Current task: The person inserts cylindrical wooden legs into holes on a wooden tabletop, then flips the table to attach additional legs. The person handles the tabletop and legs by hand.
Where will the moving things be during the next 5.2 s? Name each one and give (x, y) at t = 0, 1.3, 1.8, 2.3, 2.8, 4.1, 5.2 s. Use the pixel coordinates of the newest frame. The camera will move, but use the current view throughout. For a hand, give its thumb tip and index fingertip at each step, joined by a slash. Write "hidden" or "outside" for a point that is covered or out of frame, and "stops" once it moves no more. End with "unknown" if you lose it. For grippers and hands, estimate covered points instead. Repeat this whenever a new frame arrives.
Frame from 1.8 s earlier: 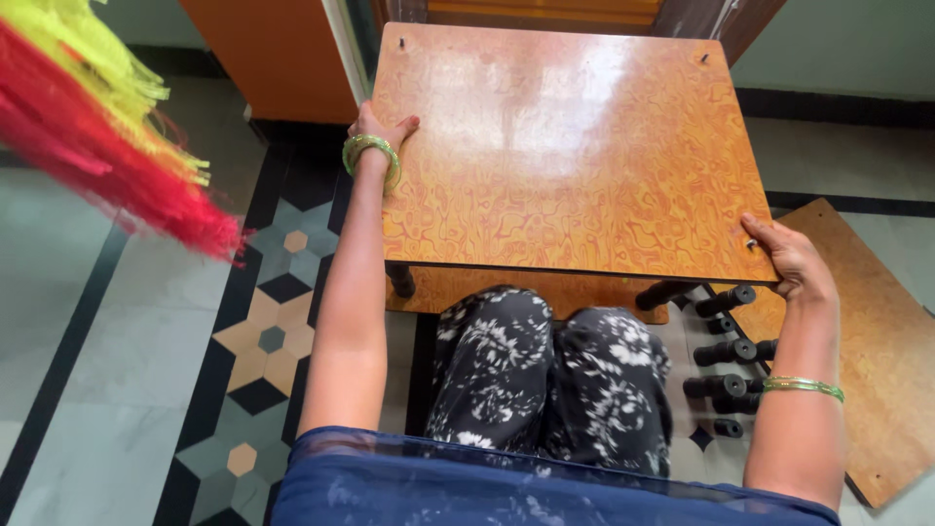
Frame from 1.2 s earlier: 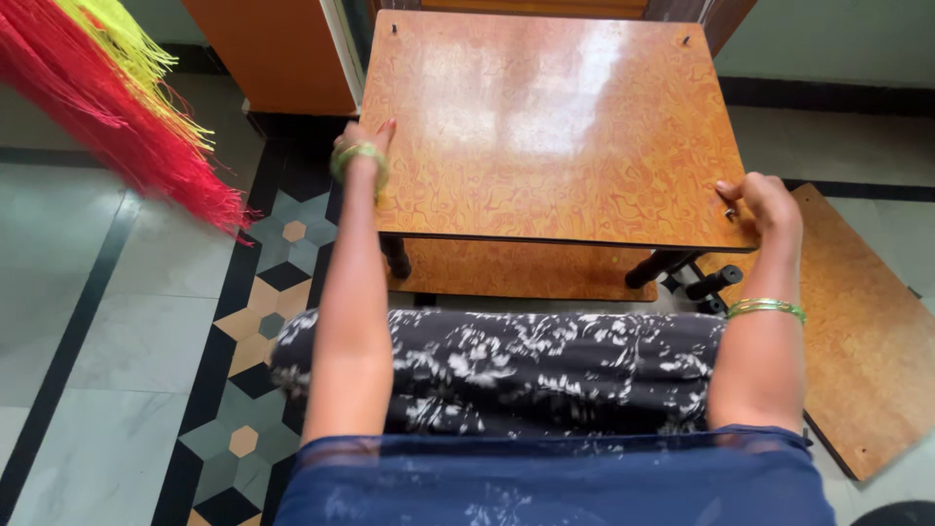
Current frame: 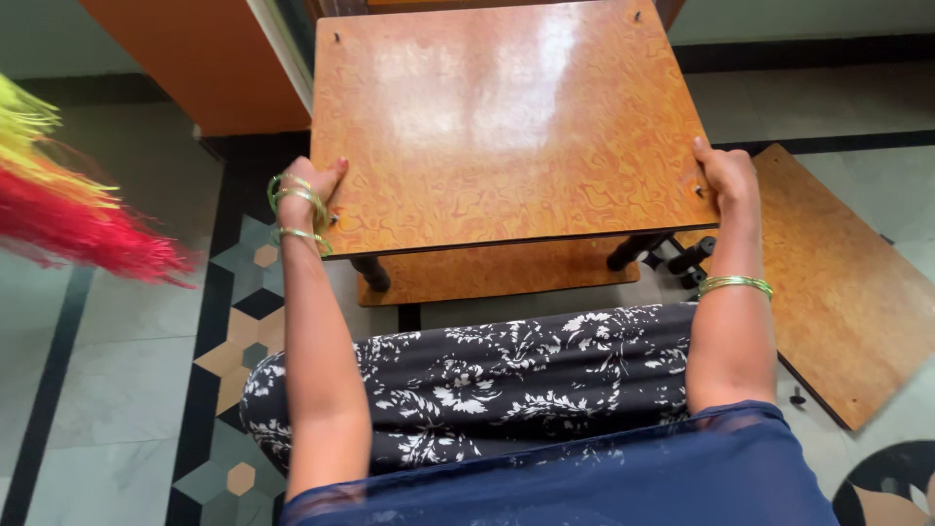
orange wood-grain board: (504, 124) (496, 124) (491, 118) (474, 100) (487, 100) (517, 107) (528, 109)
left hand: (348, 160)/(331, 178) (342, 145)/(321, 158) (424, 112)/(389, 94) (665, 225)/(635, 219) (654, 198)/(644, 189) (445, 185)/(464, 215) (409, 198)/(422, 208)
right hand: (697, 142)/(701, 169) (682, 140)/(687, 158) (687, 149)/(682, 166) (689, 152)/(674, 171) (686, 146)/(684, 166) (721, 139)/(708, 138) (743, 146)/(735, 138)

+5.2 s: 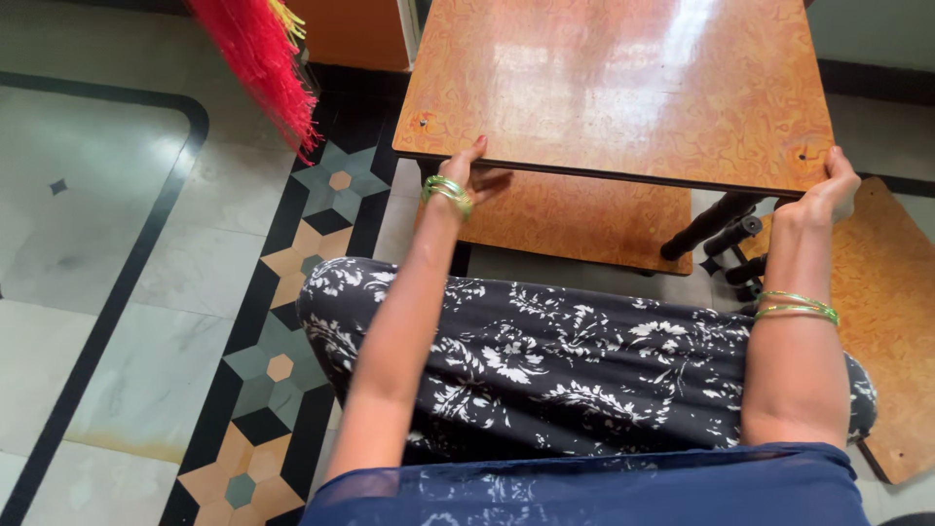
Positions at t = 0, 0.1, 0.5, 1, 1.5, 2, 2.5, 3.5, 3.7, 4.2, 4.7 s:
orange wood-grain board: (617, 70) (618, 68) (619, 68) (655, 75) (650, 74) (645, 94) (650, 124) (610, 93) (621, 89) (836, 60) outside
left hand: (481, 137)/(490, 151) (479, 133)/(487, 164) (415, 86)/(396, 112) (444, 118)/(439, 112) (443, 105)/(440, 100) (458, 67)/(439, 82) outside outside outside outside (865, 142)/(845, 164)
right hand: (836, 149)/(829, 141) (837, 150)/(830, 141) (844, 160)/(826, 141) (637, 151)/(628, 163) (623, 145)/(621, 148) (619, 178)/(613, 181) (615, 202)/(598, 204) (672, 170)/(656, 163) (714, 159)/(696, 155) outside outside

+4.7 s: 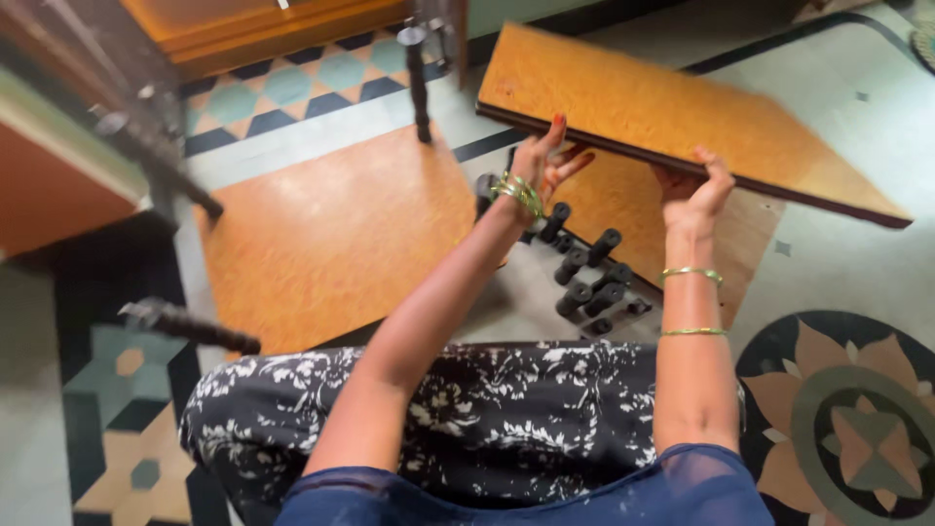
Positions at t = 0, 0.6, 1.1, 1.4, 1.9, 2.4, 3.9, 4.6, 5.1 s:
orange wood-grain board: (665, 117) (695, 185) (674, 197) (650, 202) (652, 215) (619, 197) stops
black leg with screw tip: (164, 319) (164, 319) (164, 319) (164, 319) (164, 319) (164, 319) (138, 289) stops
left hand: (556, 114)/(559, 129) (597, 190)/(592, 176) (573, 208)/(571, 196) (558, 216)/(555, 210) (542, 208)/(542, 203) (576, 228)/(576, 215) (249, 298)/(209, 288) (252, 303)/(220, 299) (251, 300)/(214, 287)
right hand: (704, 148)/(704, 143) (714, 196)/(715, 197) (694, 212)/(694, 211) (654, 228)/(648, 228) (629, 263)/(627, 263) (667, 177)/(656, 180) (160, 300)/(148, 267) (151, 305)/(134, 261) (160, 293)/(144, 277)

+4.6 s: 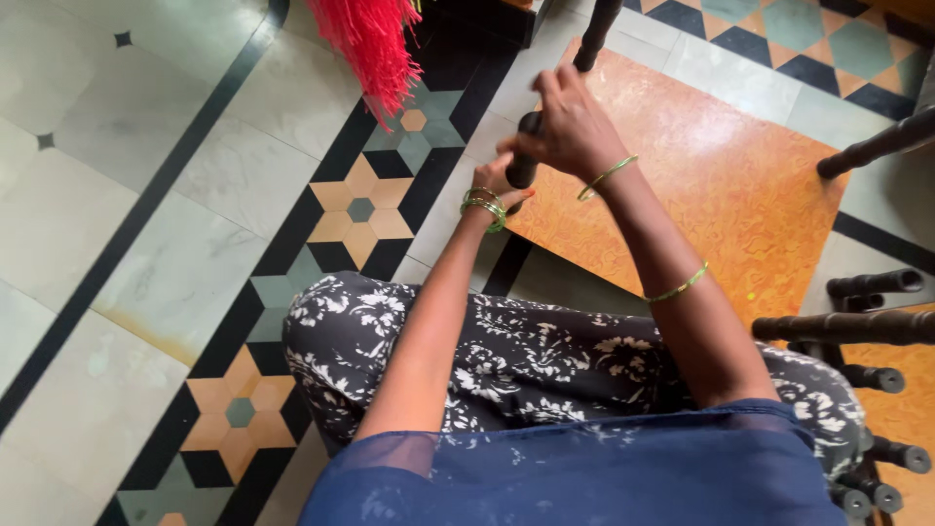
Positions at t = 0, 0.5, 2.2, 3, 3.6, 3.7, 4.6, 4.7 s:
black leg with screw tip: (527, 143) (527, 137) hidden (864, 330) hidden hidden hidden hidden
black leg with screw tip: (884, 327) (884, 327) (884, 327) (884, 327) (920, 283) (920, 284) (933, 281) outside
left hand: (535, 192)/(516, 164) (537, 190)/(522, 150) (739, 140)/(750, 109) (812, 278)/(833, 248) (797, 312)/(817, 283) (797, 310)/(817, 282) (788, 304)/(808, 276) (792, 305)/(812, 276)
right hand: (509, 150)/(535, 97) (524, 146)/(526, 118) unknown

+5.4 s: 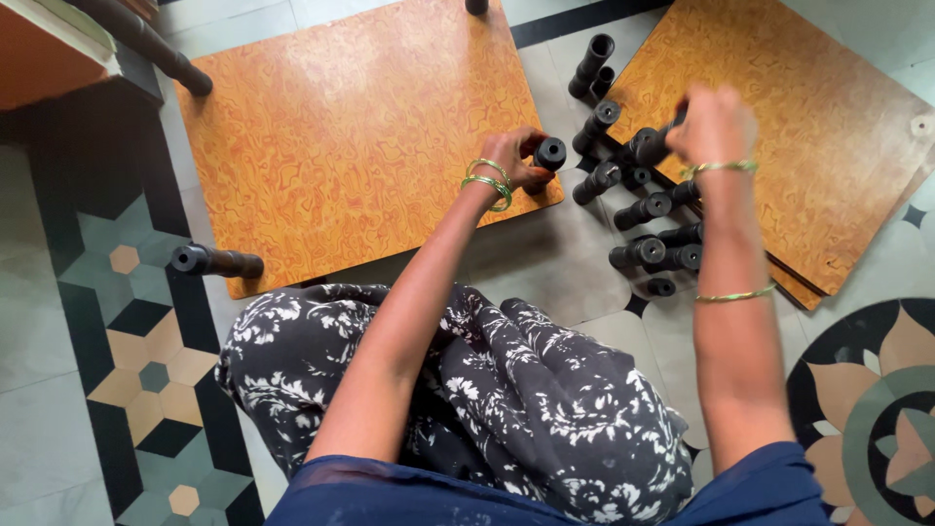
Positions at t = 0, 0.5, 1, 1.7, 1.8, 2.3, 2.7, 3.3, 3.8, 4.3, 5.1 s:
black leg with screw tip: (662, 142) (629, 150) (617, 144) stops
round black leg cap: (551, 152) (551, 152) (543, 157) (540, 156) (540, 154) (538, 153) (540, 149) (541, 147) (604, 127) (619, 205) hidden
left hand: (549, 173)/(546, 139) (546, 174)/(542, 138) (546, 171)/(539, 137) (547, 172)/(537, 140) (547, 172)/(538, 142) (548, 171)/(536, 141) (549, 167)/(540, 136) (546, 172)/(538, 140) (552, 169)/(545, 137) (557, 170)/(550, 136) (503, 201)/(499, 156)
right hand: (677, 125)/(682, 105) (636, 175)/(635, 159) (541, 141)/(569, 129) (551, 168)/(538, 140) (548, 169)/(535, 139) (546, 167)/(540, 144) (535, 166)/(536, 132) (535, 163)/(538, 133) (604, 143)/(601, 123) (609, 218)/(618, 208) (529, 153)/(568, 138)

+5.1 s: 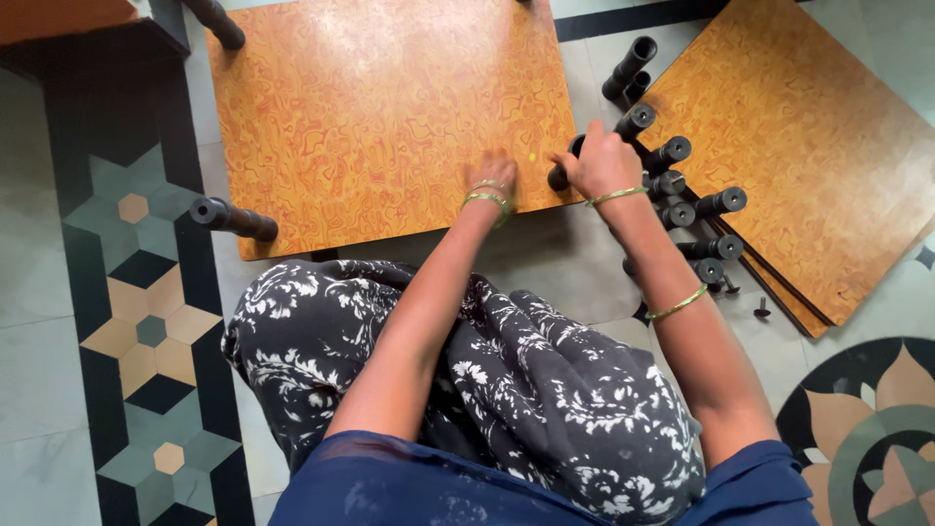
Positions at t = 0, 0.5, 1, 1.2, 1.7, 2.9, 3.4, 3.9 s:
black hollow leg: (570, 165) (562, 162) (562, 160) (563, 156) (560, 161) (560, 83) (560, 105) (610, 107)
left hand: (519, 201)/(519, 157) (497, 223)/(506, 154) (498, 224)/(506, 156) (499, 225)/(506, 156) (497, 224)/(504, 156) (529, 200)/(513, 152) (566, 139)/(555, 110) (507, 193)/(497, 132)
right hand: (555, 154)/(595, 143) (561, 166)/(576, 129) (566, 167)/(564, 142) (560, 158)/(578, 126) (566, 169)/(556, 147) (585, 108)/(594, 82) (562, 117)/(584, 82) (613, 120)/(624, 95)

